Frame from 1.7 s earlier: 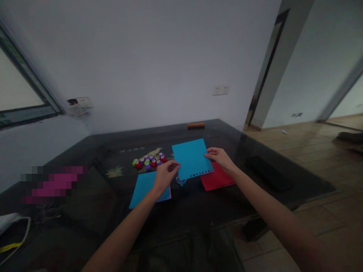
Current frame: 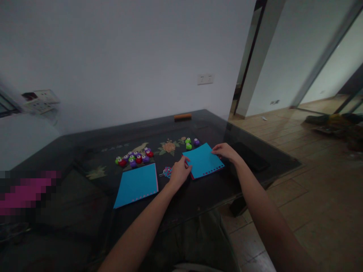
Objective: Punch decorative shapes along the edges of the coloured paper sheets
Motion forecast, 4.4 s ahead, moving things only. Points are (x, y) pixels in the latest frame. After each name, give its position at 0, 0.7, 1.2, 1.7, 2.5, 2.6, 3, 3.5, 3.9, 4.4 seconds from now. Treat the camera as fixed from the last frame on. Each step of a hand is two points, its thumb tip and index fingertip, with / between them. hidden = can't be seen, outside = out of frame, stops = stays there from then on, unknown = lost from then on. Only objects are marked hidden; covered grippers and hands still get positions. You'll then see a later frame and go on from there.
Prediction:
left hand: (191, 167)/(190, 162) (192, 168)/(193, 163) (194, 170)/(194, 164) (194, 170)/(193, 164) (194, 170)/(192, 164) (194, 170)/(192, 164) (194, 170)/(192, 163) (163, 161)/(166, 158) (123, 166)/(126, 165) (134, 175)/(134, 169)
right hand: (212, 152)/(212, 152) (210, 154)/(211, 153) (210, 153)/(212, 153) (211, 155)/(212, 154) (212, 155)/(212, 154) (212, 155)/(212, 154) (212, 155)/(212, 154) (207, 150)/(207, 149) (161, 157)/(160, 156) (146, 178)/(149, 163)

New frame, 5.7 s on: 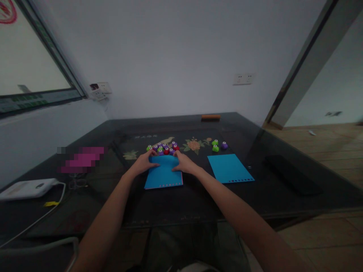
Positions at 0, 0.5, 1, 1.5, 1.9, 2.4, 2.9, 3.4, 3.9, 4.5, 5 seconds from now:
blue paper sheet: (164, 172) (159, 172) (168, 152) (175, 141) (176, 141) (174, 139) (177, 139) (181, 135) (182, 135) (186, 131) (207, 130)
red craft punch: (154, 151) (154, 151) (154, 151) (154, 151) (154, 151) (154, 151) (153, 151) (153, 152) (148, 153) (149, 151) (180, 150)
left hand: (160, 165)/(157, 156) (155, 157)/(152, 156) (156, 149)/(157, 150) (165, 155)/(165, 160) (164, 154)/(165, 158) (164, 153)/(167, 157) (150, 147)/(155, 150) (152, 153)/(151, 146) (152, 155)/(150, 148) (154, 153)/(152, 147) (186, 153)/(182, 146)
right hand: (173, 171)/(173, 157) (171, 161)/(173, 150) (174, 158)/(174, 155) (179, 151)/(179, 145) (180, 152)/(179, 143) (180, 151)/(181, 152) (181, 150)/(181, 146) (183, 147)/(185, 148) (184, 147)/(185, 148) (187, 144)/(188, 145) (204, 145)/(205, 145)

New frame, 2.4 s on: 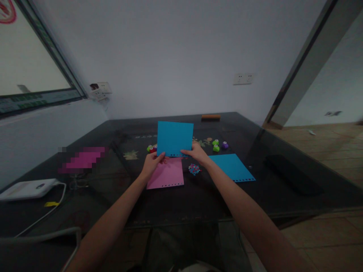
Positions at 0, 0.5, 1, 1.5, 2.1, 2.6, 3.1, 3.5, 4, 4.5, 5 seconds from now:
blue paper sheet: (175, 139) (178, 139) (182, 135) (183, 135) (187, 131) (208, 130) (205, 133) stops
red craft punch: (154, 150) (153, 151) (153, 152) (149, 153) (149, 151) (181, 149) (188, 157) stops
left hand: (165, 153)/(167, 157) (151, 147)/(155, 150) (153, 153)/(152, 146) (153, 155)/(151, 148) (154, 152)/(152, 147) (187, 153)/(183, 146) (189, 155)/(189, 153) (189, 154)/(189, 153) (191, 157)/(190, 152) stops
right hand: (180, 151)/(182, 152) (182, 150)/(182, 146) (183, 147)/(186, 148) (184, 147)/(186, 148) (188, 144)/(189, 145) (205, 145)/(206, 145) (202, 149)/(204, 145) stops

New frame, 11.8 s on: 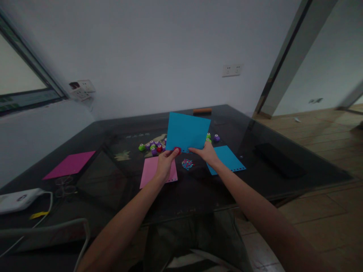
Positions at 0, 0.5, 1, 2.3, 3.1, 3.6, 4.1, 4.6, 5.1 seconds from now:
blue paper sheet: (188, 132) (188, 134) (190, 134) (195, 129) (195, 128) (215, 117) (237, 129) stops
red craft punch: (178, 150) (178, 151) (180, 152) (183, 161) (181, 157) (179, 153) (186, 150) (200, 137) (203, 137)
left hand: (178, 150)/(179, 150) (179, 150)/(180, 149) (181, 150)/(181, 150) (181, 165)/(188, 155) (179, 162)/(186, 153) (184, 156)/(184, 151) (189, 153)/(189, 147) (203, 139)/(202, 138) (205, 139)/(202, 138)
right hand: (189, 149)/(190, 144) (190, 146)/(191, 142) (191, 145)/(193, 139) (196, 140)/(199, 132) (197, 140)/(200, 133) (212, 130)/(214, 126) (235, 139)/(237, 136) stops

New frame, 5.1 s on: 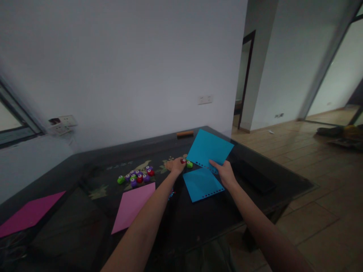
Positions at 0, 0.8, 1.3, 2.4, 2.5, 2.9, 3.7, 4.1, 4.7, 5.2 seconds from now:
blue paper sheet: (209, 150) (210, 150) (205, 154) (194, 171) (195, 171) (202, 169) (203, 180) (203, 182) stops
left hand: (186, 163)/(184, 161) (186, 162)/(185, 161) (178, 167)/(181, 162) (182, 181)/(180, 173) (181, 181)/(177, 169) (180, 181)/(181, 170) (193, 199)/(195, 187) stops
right hand: (210, 161)/(211, 158) (211, 160)/(212, 158) (207, 164)/(207, 160) (206, 166)/(206, 163) (206, 166)/(206, 163) (209, 166)/(211, 160) (210, 173)/(210, 167) stops

